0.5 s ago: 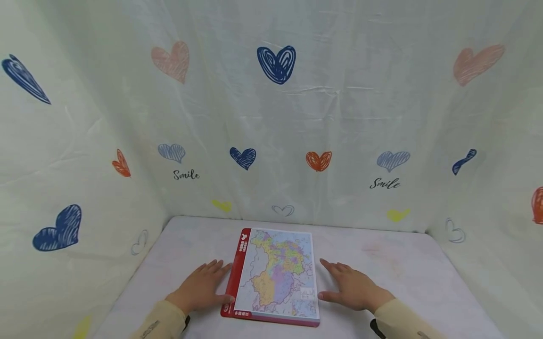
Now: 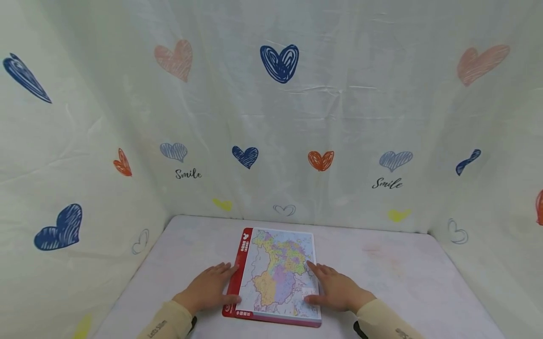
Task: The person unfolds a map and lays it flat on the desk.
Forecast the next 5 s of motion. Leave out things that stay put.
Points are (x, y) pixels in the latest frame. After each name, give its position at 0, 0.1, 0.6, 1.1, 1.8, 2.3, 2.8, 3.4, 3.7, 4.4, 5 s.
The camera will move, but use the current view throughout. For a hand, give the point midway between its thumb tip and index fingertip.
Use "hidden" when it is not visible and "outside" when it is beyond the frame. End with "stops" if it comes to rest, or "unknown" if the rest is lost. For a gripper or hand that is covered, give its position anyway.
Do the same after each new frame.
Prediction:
left hand: (235, 287) (237, 287) (237, 283) (237, 276) (237, 280) (237, 281) (237, 280) (236, 280) (235, 280) (231, 280) (228, 280)
right hand: (305, 284) (304, 284) (303, 283) (307, 278) (308, 280) (310, 282) (313, 281) (315, 280) (318, 279) (324, 277) (329, 277)

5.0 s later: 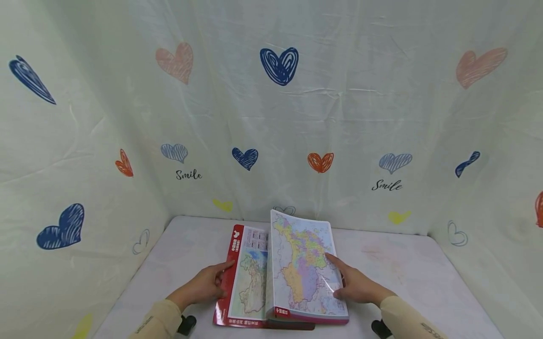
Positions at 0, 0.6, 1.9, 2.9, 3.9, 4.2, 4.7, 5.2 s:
folding map with red border: (283, 270) (286, 269) (293, 269) (298, 268) (304, 272) (306, 275) stops
left hand: (227, 281) (223, 281) (210, 283) (199, 284) (188, 283) (185, 283) stops
right hand: (328, 278) (337, 276) (357, 274) (374, 277) (397, 282) (405, 285) (413, 288) (413, 291)

